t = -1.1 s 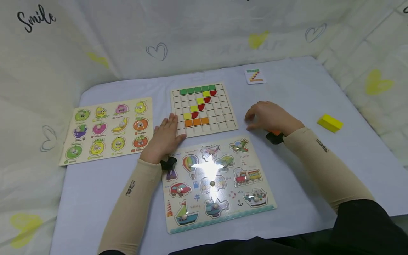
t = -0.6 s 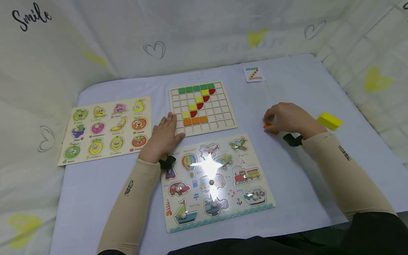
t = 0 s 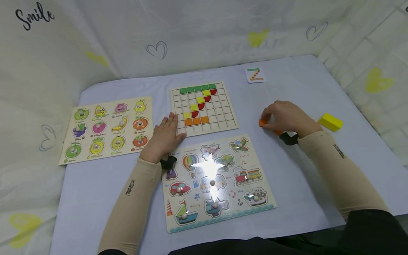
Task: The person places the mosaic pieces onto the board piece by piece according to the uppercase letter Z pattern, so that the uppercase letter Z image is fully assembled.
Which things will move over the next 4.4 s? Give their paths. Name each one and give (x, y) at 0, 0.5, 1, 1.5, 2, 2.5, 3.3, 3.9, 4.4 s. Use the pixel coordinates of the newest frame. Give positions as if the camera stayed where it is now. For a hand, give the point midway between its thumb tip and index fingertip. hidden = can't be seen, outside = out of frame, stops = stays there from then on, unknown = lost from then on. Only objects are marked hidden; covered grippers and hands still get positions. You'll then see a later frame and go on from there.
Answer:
orange square mosaic piece: (263, 123) (233, 118) (213, 119) stops
orange square mosaic piece: (279, 132) (279, 132) (279, 132) (279, 132) (279, 132) (279, 132) (279, 132) (271, 128) (243, 119)
right hand: (269, 125) (239, 119) (218, 120) (219, 120) (244, 122) (273, 125) (284, 134) (275, 130) (248, 121)

